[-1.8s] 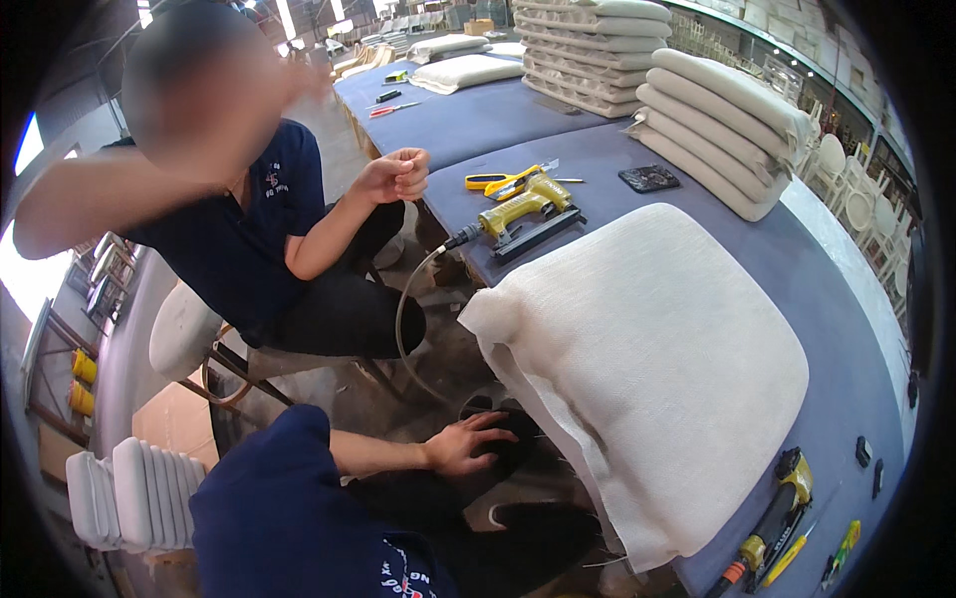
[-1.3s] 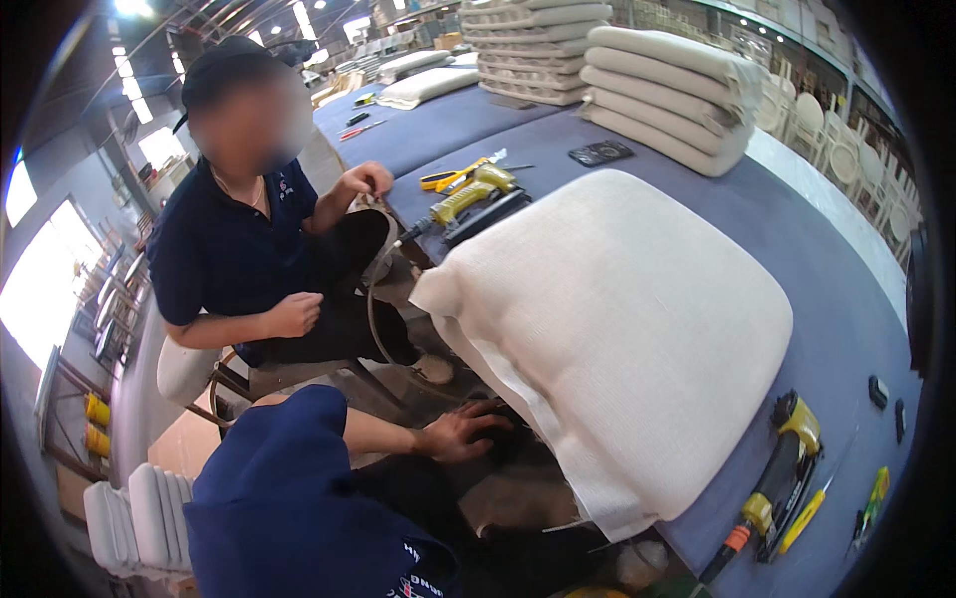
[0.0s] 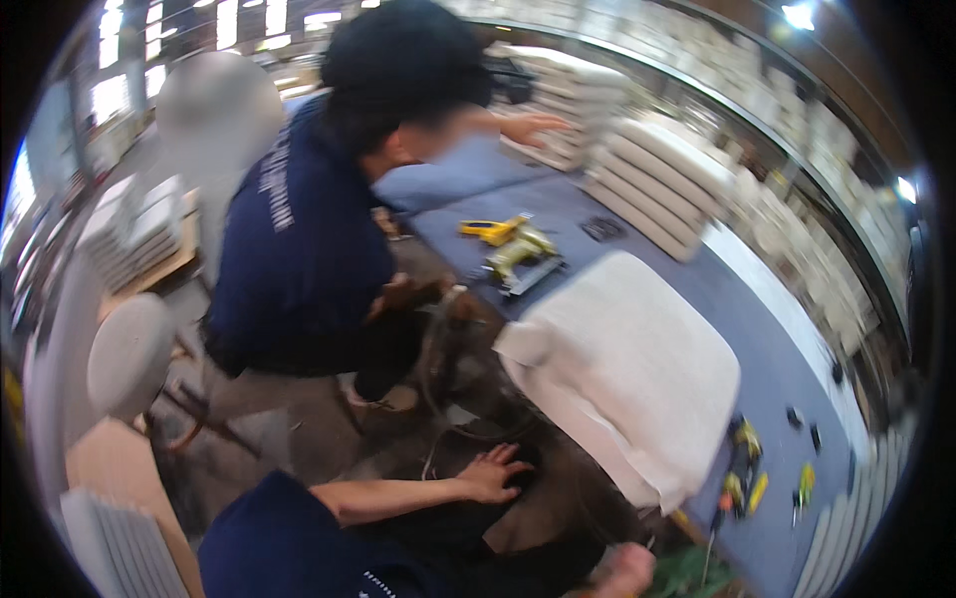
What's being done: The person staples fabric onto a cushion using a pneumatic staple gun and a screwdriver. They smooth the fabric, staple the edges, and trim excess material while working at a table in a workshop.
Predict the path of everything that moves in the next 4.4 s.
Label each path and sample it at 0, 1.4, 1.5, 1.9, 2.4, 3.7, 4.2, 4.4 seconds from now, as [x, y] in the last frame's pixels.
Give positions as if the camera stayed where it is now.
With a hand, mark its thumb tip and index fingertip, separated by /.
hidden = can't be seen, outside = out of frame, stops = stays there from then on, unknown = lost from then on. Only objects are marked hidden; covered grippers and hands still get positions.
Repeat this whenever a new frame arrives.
cushion covered in white fabric: [627, 371] [634, 384] [632, 382] [640, 385] [640, 382] [648, 389] [634, 386] [632, 389]
yellow pneumatic staple gun with orange collar: [741, 466] [741, 466] [741, 466] [741, 466] [741, 466] [741, 466] [747, 445] [737, 512]
left hand: [516, 493]/[530, 466] [619, 466]/[676, 451] [612, 455]/[675, 433] [610, 436]/[672, 429] [685, 480]/[697, 469] [657, 486]/[699, 472] stops
right hand: [631, 551]/[629, 544] [602, 510]/[611, 488] [603, 504]/[611, 483] [672, 484]/[652, 478] [636, 497]/[607, 499] [634, 500]/[620, 511] [731, 463]/[752, 453] [708, 510]/[726, 504]

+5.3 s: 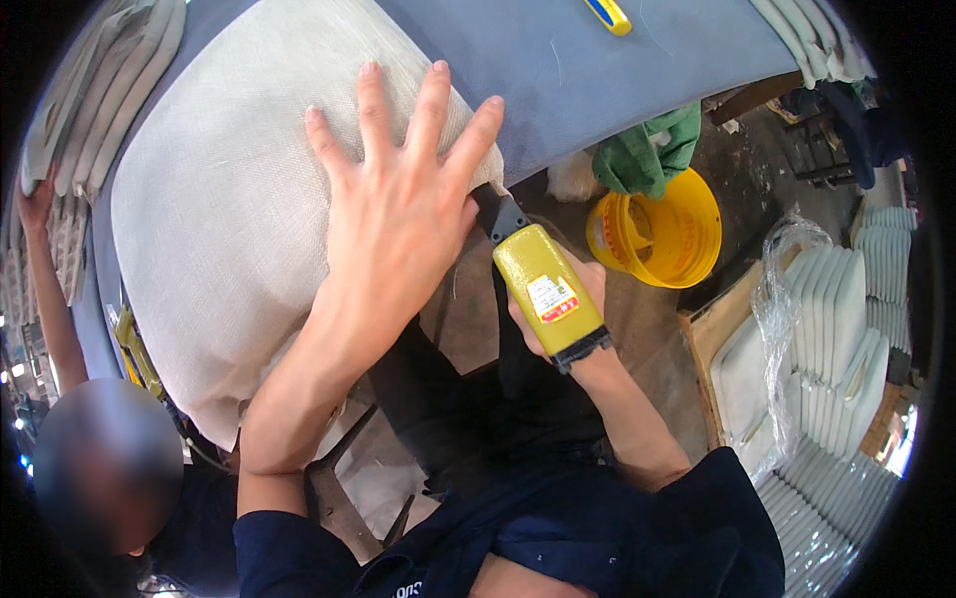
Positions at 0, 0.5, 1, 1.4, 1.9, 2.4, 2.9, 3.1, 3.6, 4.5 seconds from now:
cushion covered in white fabric: [291, 187] [270, 178] [277, 178] [285, 177] [282, 170] [284, 181] [289, 172] [287, 166] [279, 170] [282, 175]
yellow pneumatic staple gun with orange collar: [544, 284] [533, 226] [534, 247] [507, 272] [509, 224] [520, 254] [492, 266] [477, 259] [508, 243] [491, 260]
left hand: [454, 191]/[497, 106] [416, 117]/[436, 65] [446, 169]/[474, 101] [432, 193]/[485, 120] [381, 71]/[398, 31] [428, 188]/[480, 131] [411, 198]/[476, 129] [412, 222]/[472, 131] [399, 166]/[418, 99] [349, 109]/[359, 45]
right hand: [503, 292]/[513, 258] [510, 258]/[518, 221] [499, 269]/[510, 236] [479, 288]/[484, 260] [474, 254]/[493, 211] [481, 273]/[488, 242] [466, 286]/[467, 260] [462, 287]/[466, 256] [473, 275]/[484, 241] [461, 298]/[471, 262]

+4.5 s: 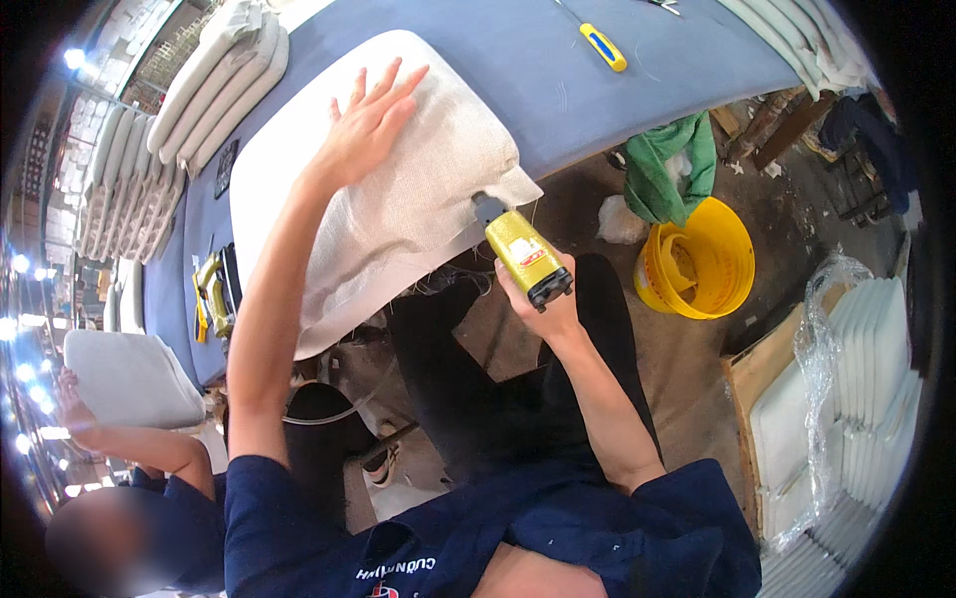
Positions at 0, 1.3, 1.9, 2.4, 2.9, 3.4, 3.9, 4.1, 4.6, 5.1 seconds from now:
yellow pneumatic staple gun with orange collar: [524, 254] [523, 230] [497, 304] [456, 298] [629, 110] [541, 71] stops
yellow and blue screwdriver: [595, 37] [595, 37] [595, 37] [595, 37] [595, 37] [595, 36] [702, 219] [503, 293] [358, 314] [126, 388]
left hand: [425, 128]/[433, 87] [416, 136]/[418, 90] [425, 234]/[452, 178] [405, 239]/[441, 166] [474, 325]/[472, 260] [472, 420]/[457, 386] [353, 265]/[330, 227] [369, 261]/[334, 220] [371, 264]/[332, 218] [382, 267]/[337, 224]
right hand: [496, 276]/[506, 247] [492, 251]/[500, 228] [465, 301]/[472, 280] [438, 309]/[448, 285] [580, 123]/[602, 114] [624, 64]/[643, 56] unknown

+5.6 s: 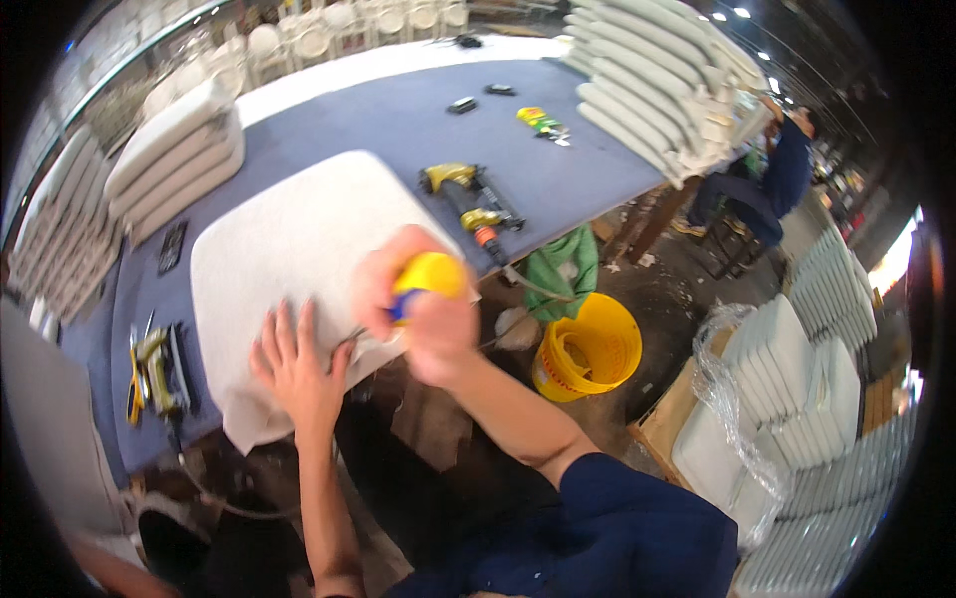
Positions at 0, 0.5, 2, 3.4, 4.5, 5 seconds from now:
yellow and blue screwdriver: [411, 292] [450, 347] [432, 374] [431, 318] [329, 225] [363, 212]
right hand: [378, 297]/[376, 306] [616, 352]/[521, 348] [578, 443]/[500, 396] [580, 331]/[438, 282] [293, 102]/[272, 147] [345, 113]/[317, 112]

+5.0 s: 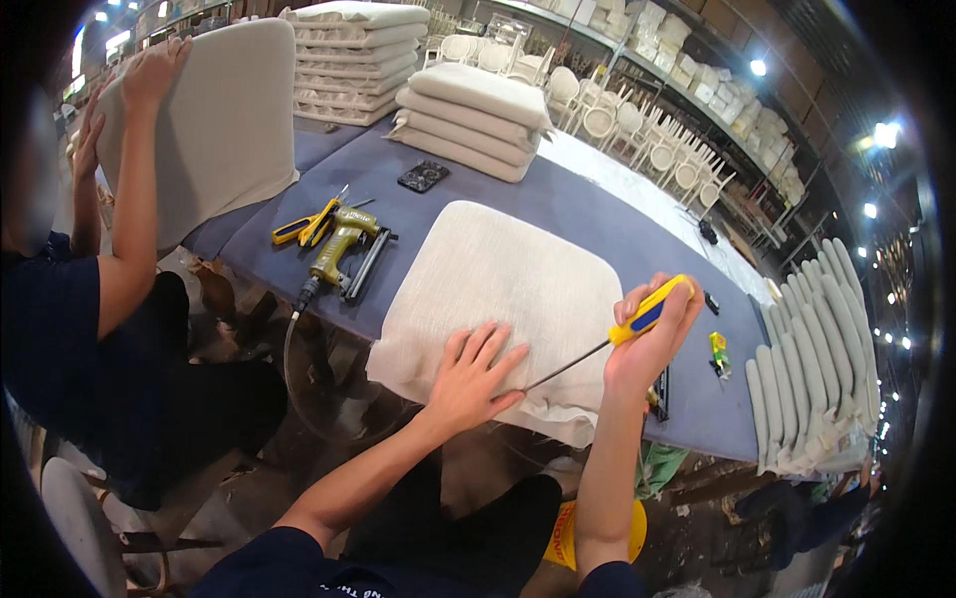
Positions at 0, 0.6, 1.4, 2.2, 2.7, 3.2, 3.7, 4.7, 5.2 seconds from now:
yellow and blue screwdriver: [620, 333] [618, 350] [706, 474] [706, 397] [691, 396] stops
left hand: [521, 395]/[527, 346] [518, 396]/[520, 347] [463, 449]/[463, 446] [489, 467]/[508, 434] [420, 478]/[427, 456] [419, 478]/[429, 461] [407, 466]/[417, 453] outside outside
right hand: [690, 287]/[670, 261] [702, 282]/[657, 311] [809, 501]/[791, 458] [710, 417]/[719, 409] [673, 375]/[678, 366] [538, 340]/[543, 333] [505, 475]/[515, 474] [481, 513]/[481, 508] [498, 514]/[496, 510]

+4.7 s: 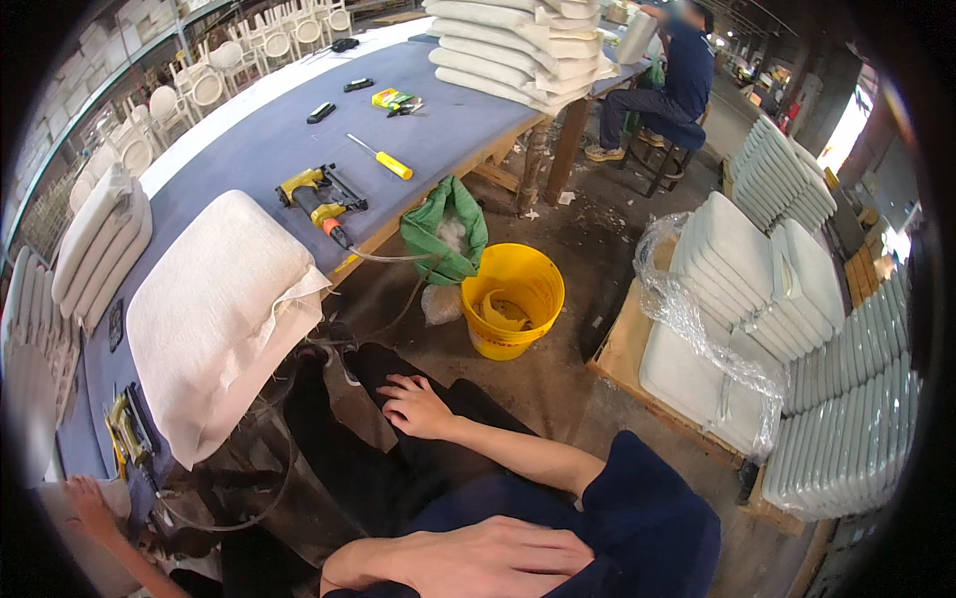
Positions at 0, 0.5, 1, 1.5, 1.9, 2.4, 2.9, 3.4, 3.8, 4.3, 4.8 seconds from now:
cushion covered in white fabric: [221, 317] [221, 317] [221, 316] [231, 297] [239, 302] [248, 305] stops
yellow pneumatic staple gun with orange collar: [321, 199] [321, 199] [321, 199] [321, 180] [344, 188] [363, 301] [342, 326] [331, 340] [342, 330] [322, 355] [310, 360]
left hand: outside [434, 544]/[467, 518] [262, 390]/[237, 347] [259, 326]/[259, 294] [276, 327]/[283, 312] [263, 257]/[257, 232] [283, 309]/[281, 263] [279, 318]/[281, 268] [255, 267]/[253, 239] [272, 333]/[277, 283] [255, 333]/[265, 278]
right hand: [392, 415]/[389, 412] [398, 402]/[395, 401] [278, 304]/[267, 280] [324, 192]/[327, 175] [333, 198]/[332, 167] [342, 316]/[334, 290] [321, 347]/[321, 327] [316, 360]/[313, 338] [323, 351]/[324, 335] [309, 368]/[311, 351] [302, 379]/[300, 353]

